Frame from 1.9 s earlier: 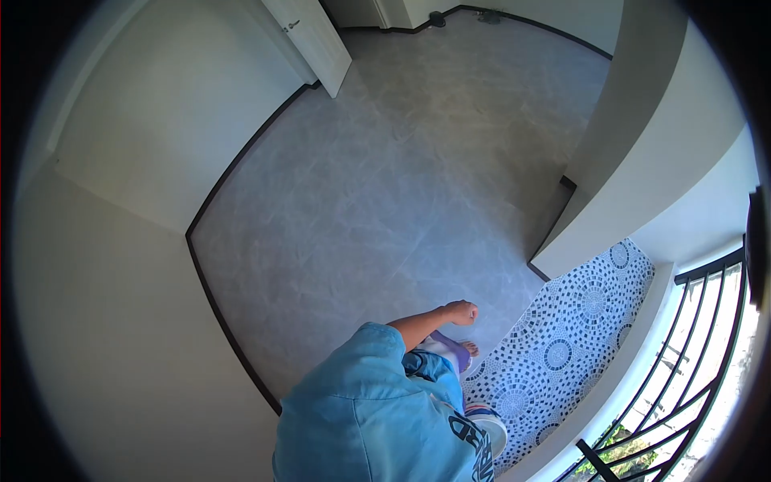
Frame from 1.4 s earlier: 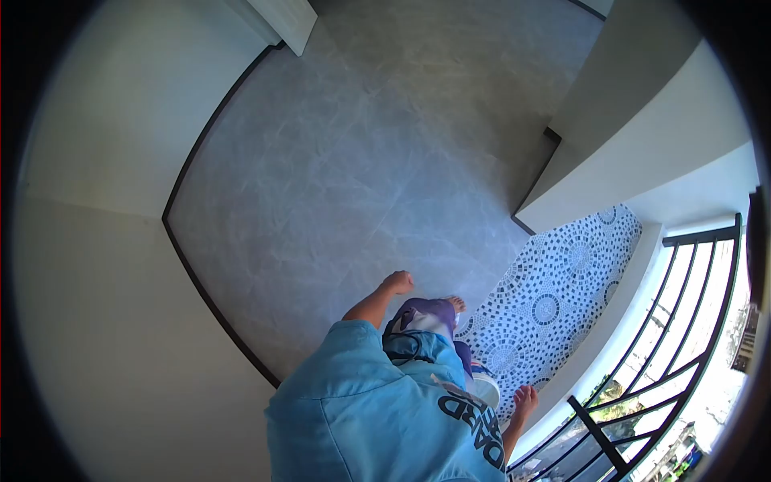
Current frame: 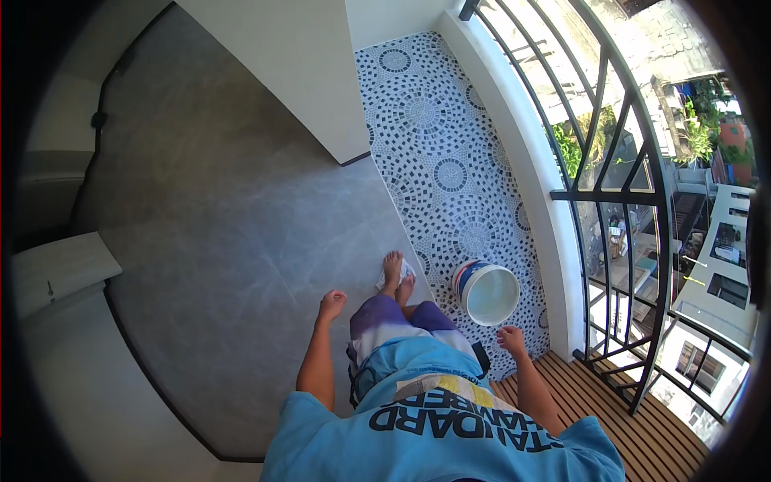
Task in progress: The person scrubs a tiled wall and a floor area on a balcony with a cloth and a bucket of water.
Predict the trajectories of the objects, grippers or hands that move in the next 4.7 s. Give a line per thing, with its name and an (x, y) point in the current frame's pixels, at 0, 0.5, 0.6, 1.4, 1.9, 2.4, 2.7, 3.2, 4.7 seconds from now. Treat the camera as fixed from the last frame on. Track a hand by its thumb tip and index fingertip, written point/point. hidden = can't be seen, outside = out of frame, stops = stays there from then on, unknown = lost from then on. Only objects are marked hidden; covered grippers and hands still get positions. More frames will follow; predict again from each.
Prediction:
left hand: (344, 296)/(343, 296) (348, 294)/(346, 293) (348, 302)/(345, 300) (330, 311)/(329, 308) (286, 325)/(286, 323) (292, 306)/(293, 303) (289, 315)/(290, 314) (299, 314)/(299, 312) (291, 313)/(292, 311)
right hand: (500, 330)/(498, 330) (486, 335)/(483, 336) (482, 332)/(480, 333) (477, 350)/(475, 350) (438, 350)/(439, 348) (417, 366)/(421, 362) (416, 360)/(421, 356) (420, 367)/(421, 363) (412, 343)/(418, 337)

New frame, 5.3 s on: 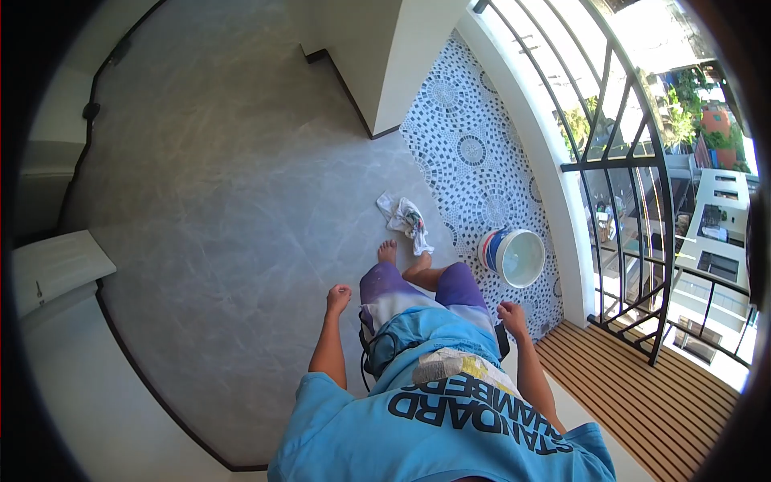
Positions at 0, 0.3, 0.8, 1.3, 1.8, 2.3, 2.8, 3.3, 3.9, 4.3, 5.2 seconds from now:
white T-shirt rag with colorful print: (407, 222) (407, 222) (407, 222) (407, 222) (423, 243) (434, 267) (416, 282) (402, 288) (404, 270) (406, 249) (402, 230)
left hand: (349, 289)/(348, 287) (350, 269)/(349, 267) (361, 264)/(359, 263) (391, 250)/(389, 242) (412, 252)/(410, 245) (444, 269)/(439, 260) (379, 266)/(386, 259) (361, 263)/(368, 258) (384, 237)/(391, 237) (388, 224)/(395, 224) (357, 255)/(354, 249)
right hand: (499, 307)/(499, 305) (493, 314)/(494, 312) (489, 317)/(491, 315) (441, 286)/(441, 285) (419, 277)/(422, 275) (444, 288)/(446, 280) (453, 309)/(454, 305) (450, 319)/(452, 313) (463, 306)/(463, 298) (451, 294)/(453, 286) (449, 320)/(450, 319)

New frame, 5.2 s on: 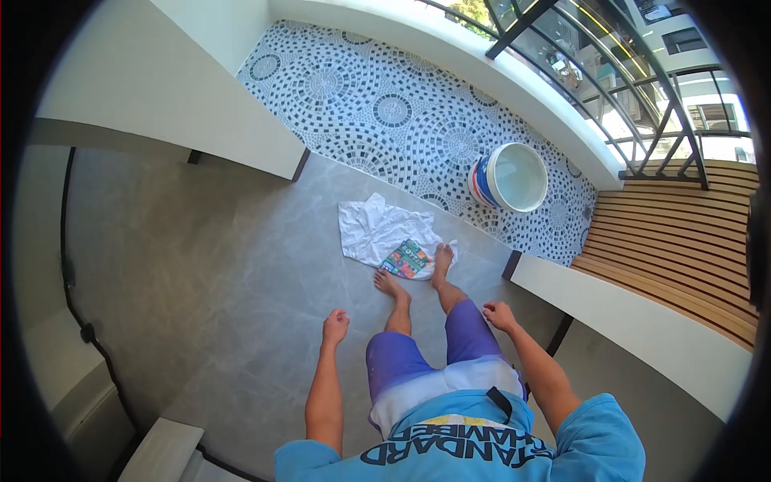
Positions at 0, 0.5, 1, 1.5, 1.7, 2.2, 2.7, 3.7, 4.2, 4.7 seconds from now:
left hand: (349, 317)/(344, 312) (349, 326)/(344, 322) (390, 312)/(384, 306) (374, 269)/(370, 266) (360, 263)/(356, 261) (389, 282)/(379, 278) (449, 327)/(436, 327) (458, 348)/(450, 354) (465, 349)/(459, 354) (468, 348)/(461, 351)
right hand: (483, 310)/(485, 306) (495, 288)/(494, 282) (514, 248)/(512, 244) (536, 273)/(534, 273) (534, 264)/(533, 265) (532, 258)/(530, 260) (539, 216)/(523, 222) (554, 195)/(536, 194) (517, 206)/(500, 198) (510, 206)/(508, 208)

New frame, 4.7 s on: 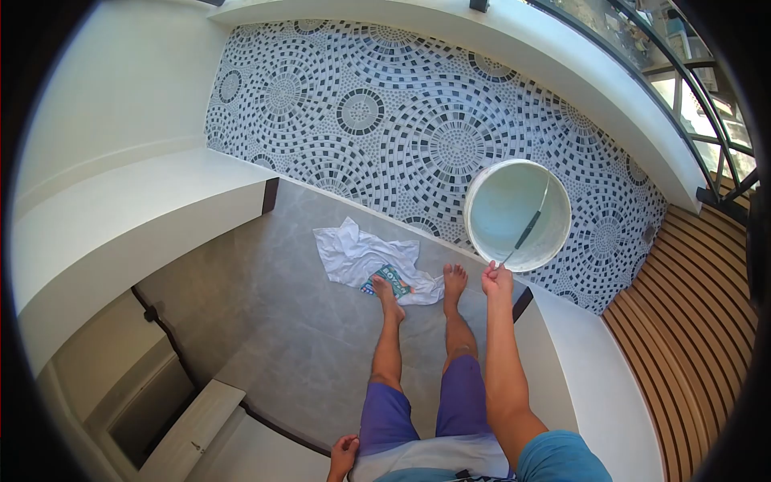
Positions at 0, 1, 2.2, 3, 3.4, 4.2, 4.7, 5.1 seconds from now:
white plastic bucket with blue label: (518, 216) (499, 228) (444, 279) (376, 334) (342, 335) (332, 327) stops
left hand: (356, 441)/(355, 438) (349, 452)/(349, 447) outside outside/(415, 481) outside (420, 471)/(424, 467) (378, 456)/(382, 452) (363, 456)/(366, 452)
right hand: (494, 266)/(497, 262) (535, 224)/(540, 241) (471, 292)/(479, 294) (376, 353)/(384, 360) (334, 351)/(340, 357) (317, 344)/(323, 350) (317, 343)/(326, 343) (327, 344)/(334, 344)

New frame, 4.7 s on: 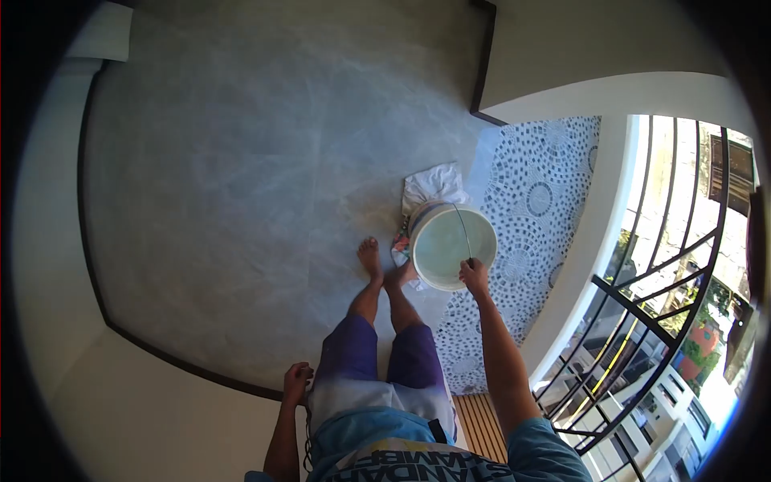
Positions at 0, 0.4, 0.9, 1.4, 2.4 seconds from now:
white plastic bucket with blue label: (453, 246) (459, 251) (450, 241) (427, 242) (421, 239)
left hand: (307, 368)/(307, 364) (295, 358)/(294, 352) (221, 301)/(224, 299) (213, 295)/(216, 294) (243, 260)/(246, 259)
right hand: (463, 260)/(462, 266) (453, 263)/(454, 269) (444, 271)/(452, 272) (425, 274)/(432, 275) (432, 285)/(437, 284)

